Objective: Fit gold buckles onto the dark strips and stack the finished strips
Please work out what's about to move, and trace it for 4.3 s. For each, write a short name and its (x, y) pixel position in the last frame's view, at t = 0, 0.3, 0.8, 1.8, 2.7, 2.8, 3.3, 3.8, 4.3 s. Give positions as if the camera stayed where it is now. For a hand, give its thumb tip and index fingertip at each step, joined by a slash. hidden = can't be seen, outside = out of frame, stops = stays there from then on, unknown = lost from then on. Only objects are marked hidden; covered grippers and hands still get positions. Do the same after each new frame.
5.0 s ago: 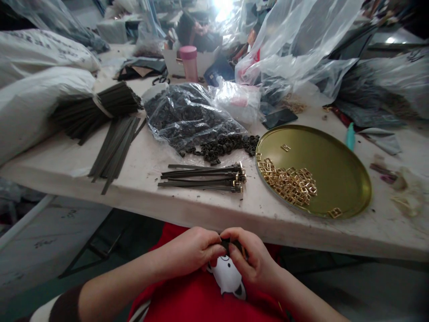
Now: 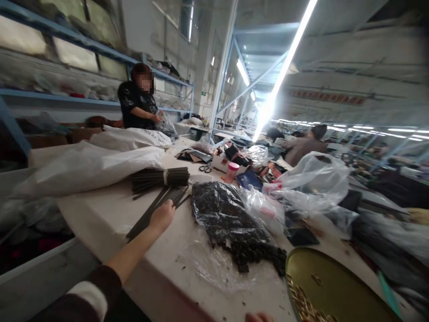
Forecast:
dark slotted strip: (178, 202) (225, 295) outside outside (261, 313) (260, 311) (265, 311) (255, 309) (248, 282)
left hand: (179, 208)/(177, 209) (212, 294)/(211, 298) outside outside (265, 316)/(265, 318) (265, 313)/(264, 313) (257, 320)/(268, 315) (260, 314)/(261, 315) (253, 285)/(252, 288)

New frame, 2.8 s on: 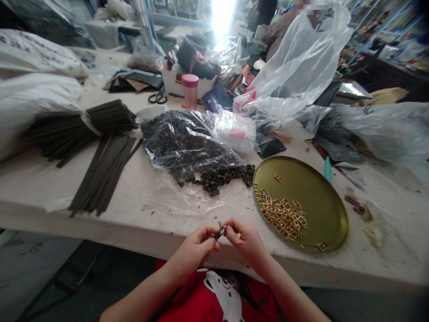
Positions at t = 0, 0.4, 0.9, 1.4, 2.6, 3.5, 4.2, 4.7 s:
dark slotted strip: (217, 235) (221, 234) (212, 236) (206, 216) (213, 237) (231, 215) (216, 223) (215, 230)
left hand: (219, 239)/(221, 235) (212, 245)/(224, 236) (215, 241)/(216, 240) (210, 217)/(210, 218) (216, 236)/(214, 246) (230, 218)/(229, 224) (228, 225)/(223, 232) (225, 234)/(221, 243)
right hand: (228, 228)/(223, 233) (228, 225)/(224, 224) (229, 211)/(225, 210) (227, 186)/(227, 182) (224, 225)/(226, 226) (258, 185)/(260, 183) (234, 230)/(233, 230) (228, 236)/(229, 242)

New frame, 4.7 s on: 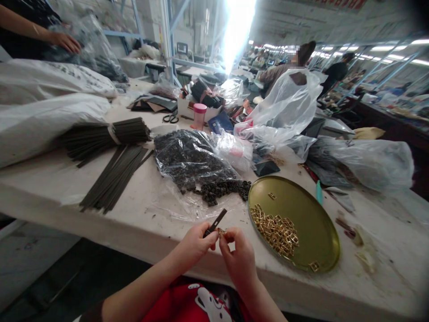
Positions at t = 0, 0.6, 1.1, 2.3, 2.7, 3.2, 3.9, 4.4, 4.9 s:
dark slotted strip: (211, 228) (210, 222) (213, 232) (210, 219) (212, 240) (212, 240) (212, 240) (220, 239) (216, 249)
gold buckle: (222, 232) (218, 233) hidden (227, 225) (228, 235) (226, 237) (215, 243) (215, 241) (212, 251)
left hand: (219, 232)/(216, 240) (217, 228)/(214, 235) (218, 233)/(216, 242) (211, 223)/(211, 235) (209, 243)/(204, 256) (209, 242)/(203, 254) (217, 246)/(214, 255) (220, 242)/(213, 251) (217, 252)/(210, 258)
right hand: (222, 235)/(223, 241) (217, 240)/(218, 232) (222, 230)/(218, 232) (230, 228)/(229, 225) (231, 233)/(232, 229) (229, 233)/(226, 229) (216, 240)/(218, 240) (219, 240)/(219, 240) (224, 245)/(212, 249)

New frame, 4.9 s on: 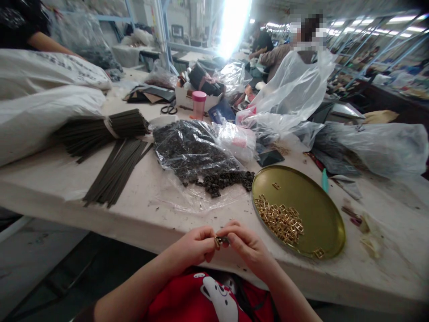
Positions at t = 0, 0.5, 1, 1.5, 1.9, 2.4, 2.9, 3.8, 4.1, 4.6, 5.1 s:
dark slotted strip: (221, 240) (217, 246) (219, 238) (210, 236) (214, 237) (213, 239) (220, 220) (223, 207) (224, 224) (219, 225) (220, 219)
gold buckle: (217, 242) (217, 244) (218, 239) (214, 234) (218, 233) (220, 232) hidden hidden hidden (223, 222) (222, 218)
left hand: (222, 243)/(215, 249) (219, 245)/(214, 253) (217, 242)/(216, 253) (216, 238)/(216, 248) (216, 246)/(218, 251) (222, 246)/(227, 232) (225, 219)/(225, 226) (222, 207)/(222, 212) (222, 225)/(223, 231) (222, 229)/(227, 215) (216, 221)/(217, 229)
right hand: (230, 236)/(217, 240) (220, 251)/(223, 251) (222, 240)/(225, 240) (220, 244)/(211, 234) (223, 240)/(215, 231) (224, 227)/(223, 233) (222, 212)/(223, 214) (228, 209)/(231, 215) (230, 224)/(229, 232) (228, 222)/(225, 221) (233, 220)/(229, 218)

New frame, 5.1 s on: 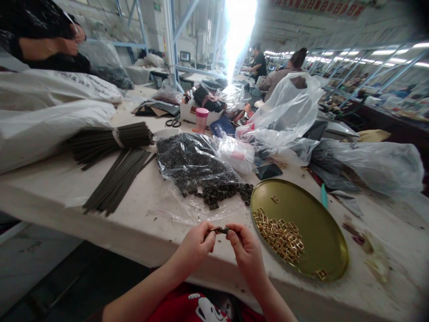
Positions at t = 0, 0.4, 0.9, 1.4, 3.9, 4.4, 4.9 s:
dark slotted strip: (217, 231) (218, 230) (217, 229) (216, 234) hidden hidden (216, 269)
right hand: (231, 232)/(226, 230) (226, 234)/(223, 230) (227, 232)/(223, 232) (225, 236)/(223, 239) unknown

